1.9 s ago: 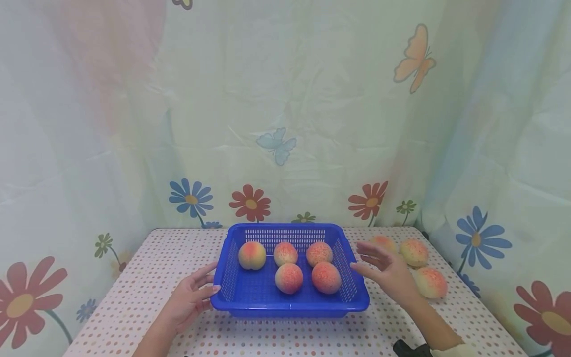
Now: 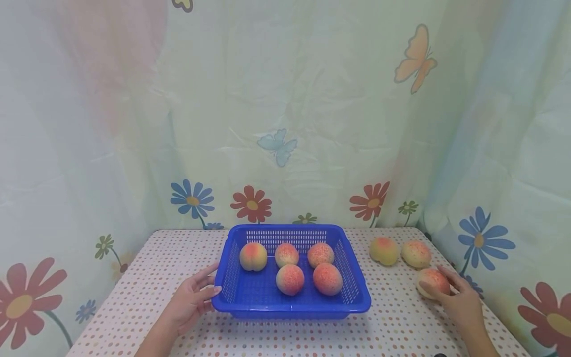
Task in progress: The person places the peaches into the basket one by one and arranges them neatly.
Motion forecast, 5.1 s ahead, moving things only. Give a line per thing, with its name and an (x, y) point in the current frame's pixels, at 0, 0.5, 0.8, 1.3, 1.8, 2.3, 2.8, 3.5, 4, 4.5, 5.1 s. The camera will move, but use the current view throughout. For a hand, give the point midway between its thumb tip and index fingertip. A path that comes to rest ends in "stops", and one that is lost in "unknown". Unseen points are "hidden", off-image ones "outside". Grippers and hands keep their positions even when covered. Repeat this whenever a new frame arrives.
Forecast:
pale peach with red speckles: (433, 284) (433, 284) (433, 283) (434, 285) (428, 284) (418, 281) (406, 275) (387, 269) (370, 268) (353, 266) (334, 268)
right hand: (445, 273) (445, 273) (444, 273) (446, 274) (440, 276) (430, 273) (419, 266) (398, 262) (382, 261) (365, 261) (346, 262)

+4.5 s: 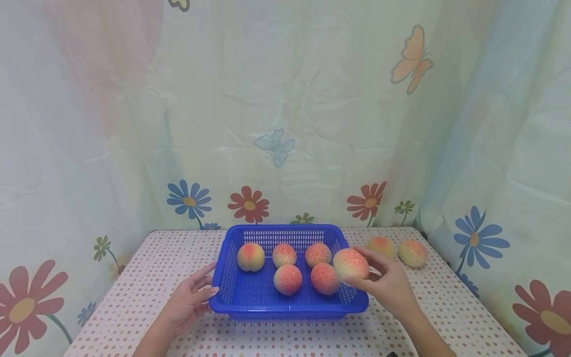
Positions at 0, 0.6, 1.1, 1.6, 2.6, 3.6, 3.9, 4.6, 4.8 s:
pale peach with red speckles: (351, 266) (331, 267) (315, 270) (302, 273) (279, 270) (259, 267) (256, 269) (249, 278) (248, 279)
right hand: (363, 260) (343, 262) (327, 265) (312, 267) (288, 265) (267, 260) (264, 263) (258, 270) (257, 272)

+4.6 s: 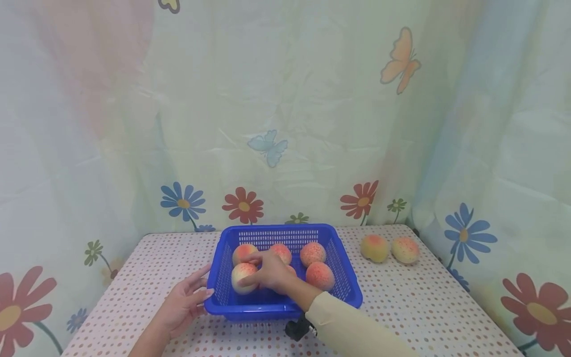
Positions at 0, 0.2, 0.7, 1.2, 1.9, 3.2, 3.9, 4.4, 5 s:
right hand: (253, 271) (253, 273) (253, 277) (253, 275) (253, 277) (271, 274) (299, 266) (331, 259) (362, 253)

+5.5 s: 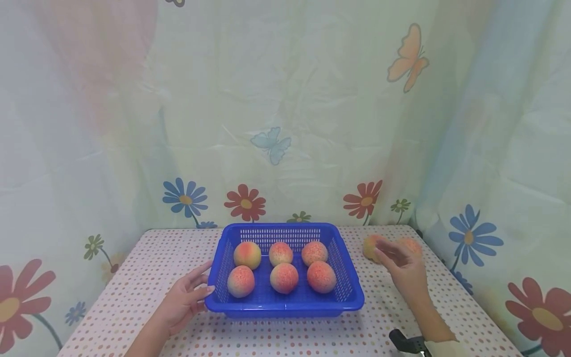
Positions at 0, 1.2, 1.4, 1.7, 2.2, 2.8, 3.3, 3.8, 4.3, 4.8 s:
yellow peach with red blush: (376, 248) (376, 248) (376, 248) (376, 249) (376, 248) (376, 249) (375, 251) (373, 254) (372, 257) (369, 261)

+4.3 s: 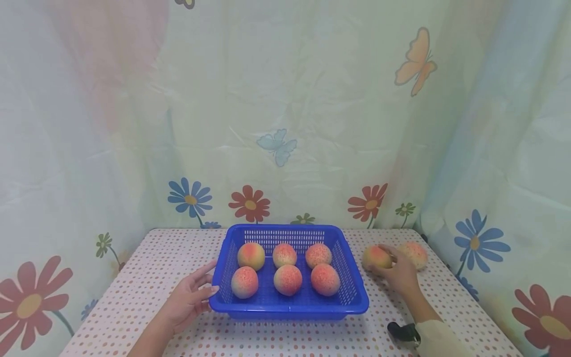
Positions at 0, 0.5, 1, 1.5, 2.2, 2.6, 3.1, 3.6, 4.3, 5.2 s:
yellow peach with red blush: (377, 260) (374, 264) (378, 266) (378, 268) (365, 271) (350, 273) (330, 277) (315, 278) (294, 281) (276, 286)
right hand: (388, 254) (385, 259) (390, 260) (390, 263) (377, 266) (362, 268) (343, 272) (326, 275) (305, 277) (283, 283)

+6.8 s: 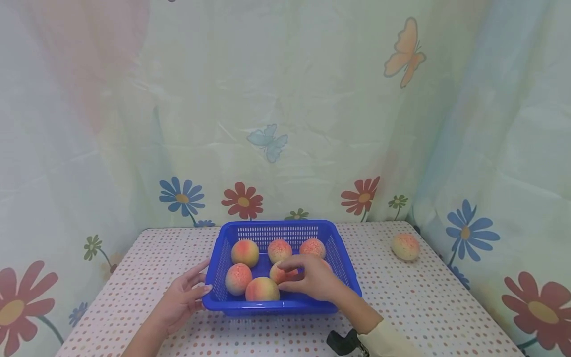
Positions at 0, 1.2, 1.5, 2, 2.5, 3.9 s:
right hand: (290, 277) (367, 235) (389, 231) (411, 230) (420, 234) (422, 243)

